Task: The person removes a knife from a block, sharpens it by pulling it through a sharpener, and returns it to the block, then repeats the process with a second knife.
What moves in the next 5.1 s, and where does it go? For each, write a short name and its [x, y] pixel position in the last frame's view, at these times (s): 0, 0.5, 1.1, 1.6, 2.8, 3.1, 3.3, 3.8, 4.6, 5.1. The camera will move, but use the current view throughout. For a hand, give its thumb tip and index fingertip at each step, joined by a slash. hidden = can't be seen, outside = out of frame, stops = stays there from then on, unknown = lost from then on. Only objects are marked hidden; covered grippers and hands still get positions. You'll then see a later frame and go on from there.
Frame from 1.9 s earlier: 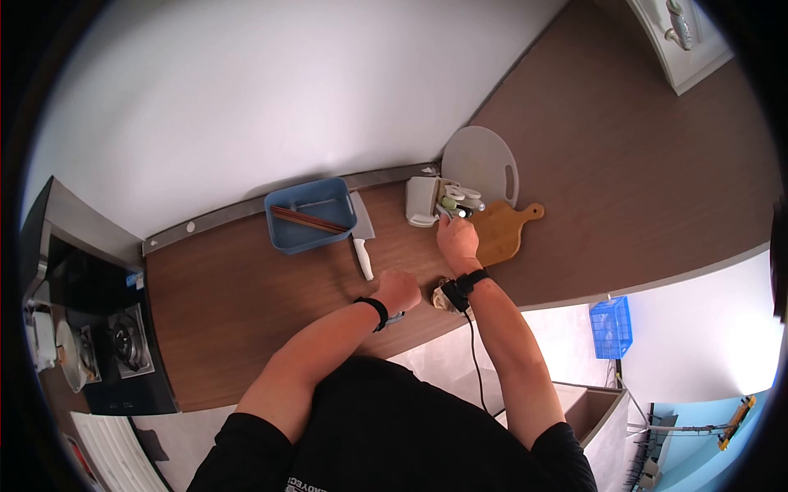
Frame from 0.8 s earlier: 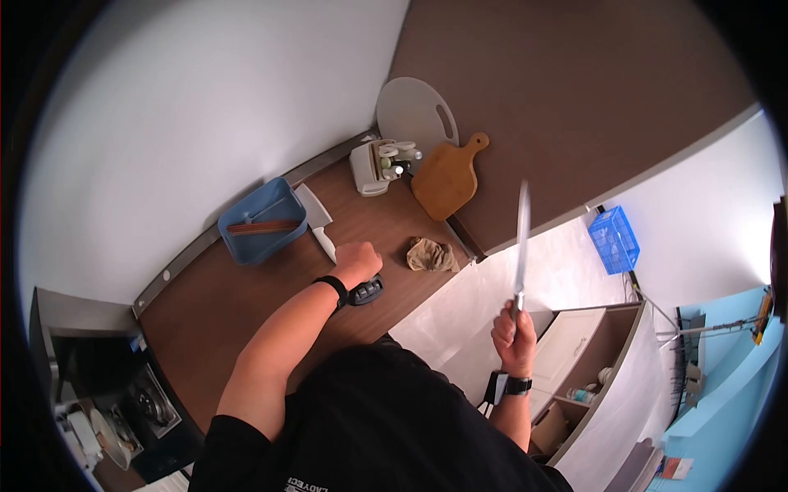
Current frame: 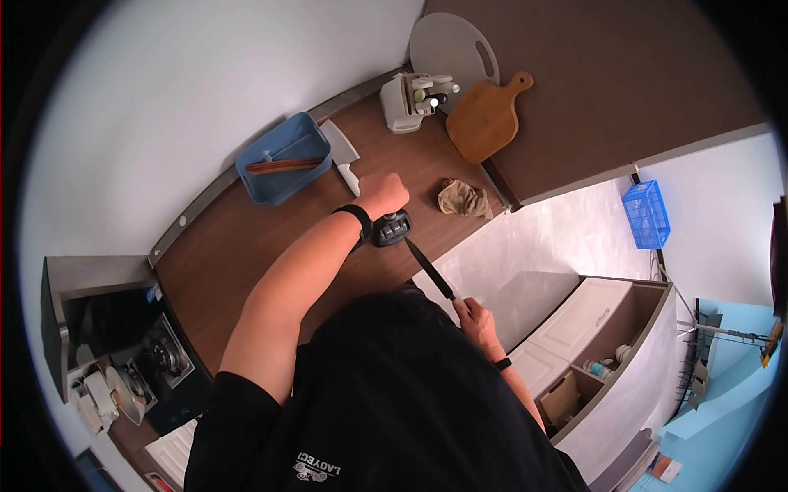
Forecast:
steel chef's knife: [435, 276] [436, 247] [430, 249] [415, 219] [427, 245] [415, 217] [416, 223] [416, 223] [417, 227] [425, 241]
left hand: [401, 189]/[391, 193] [414, 181]/[403, 182] stops
right hand: [458, 303]/[465, 311] [454, 274]/[460, 281] [448, 278]/[454, 285] [419, 234]/[429, 240] [438, 274]/[448, 280] [411, 221]/[421, 228] [417, 236]/[427, 243] [416, 240]/[425, 245] [420, 245]/[430, 251] [435, 269]/[445, 276]

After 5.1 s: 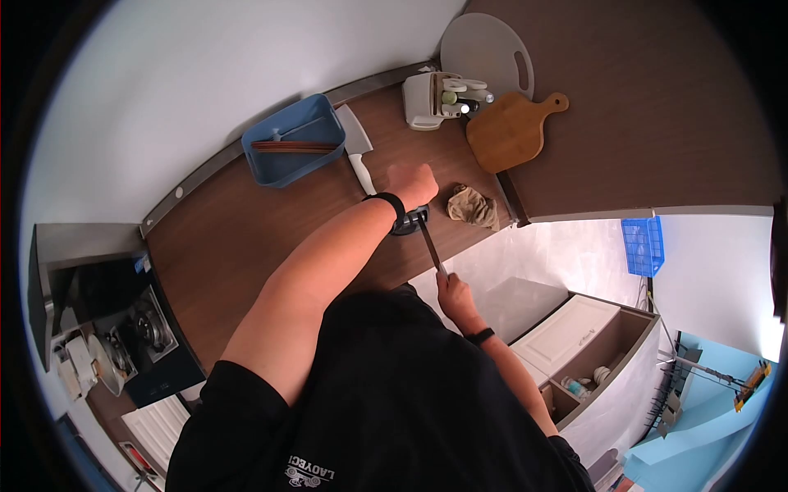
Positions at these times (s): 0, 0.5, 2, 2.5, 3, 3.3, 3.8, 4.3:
steel chef's knife: [431, 247] [424, 220] [424, 223] [431, 252] [430, 251] [424, 227] [432, 253] [424, 223]
left hand: [426, 183]/[421, 185] [428, 187]/[422, 189] [427, 188]/[421, 189] [429, 184]/[422, 187] [432, 189]/[422, 191] [435, 199]/[427, 198] [431, 191]/[425, 192] [428, 187]/[421, 187]
right hand: [438, 277]/[446, 285] [421, 226]/[428, 236] [418, 227]/[426, 236] [440, 286]/[447, 295] [437, 280]/[444, 288] [417, 233]/[425, 237] [439, 287]/[442, 288] [423, 230]/[426, 232]

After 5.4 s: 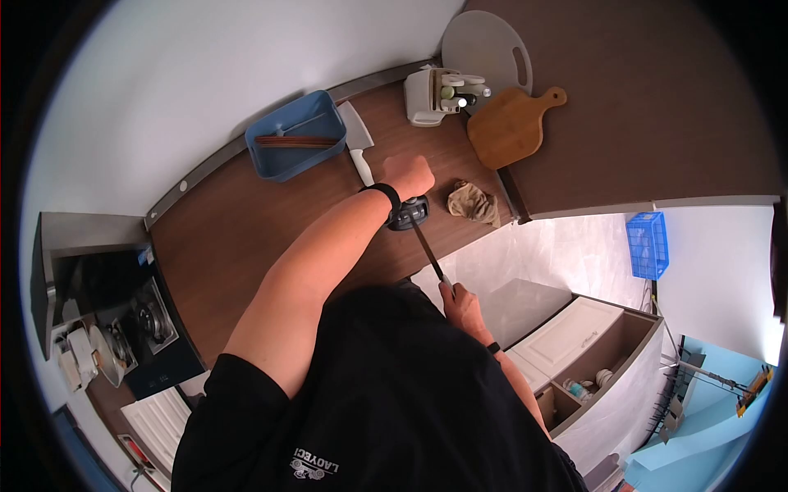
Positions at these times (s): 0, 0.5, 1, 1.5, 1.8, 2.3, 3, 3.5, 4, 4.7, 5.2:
steel chef's knife: [430, 255] [428, 254] [416, 228] [423, 244] [416, 227] [423, 239] [418, 230] [418, 231] [423, 244] [417, 231] [418, 231]
right hand: [444, 286]/[453, 298] [445, 290]/[454, 301] [421, 248]/[423, 246] [431, 275]/[439, 283] [418, 245]/[427, 252] [429, 268]/[436, 274] [419, 252]/[422, 251] [419, 252]/[425, 255] [432, 279]/[437, 281] [417, 247]/[422, 248] [420, 254]/[426, 257]

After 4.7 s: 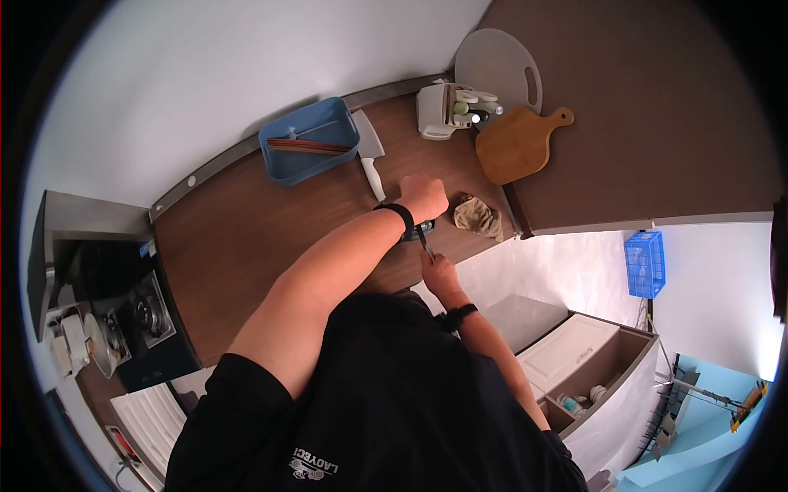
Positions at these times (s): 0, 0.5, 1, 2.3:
right hand: [422, 257]/[427, 258] [425, 264]/[430, 267] [437, 282]/[444, 287] [422, 256]/[430, 258]

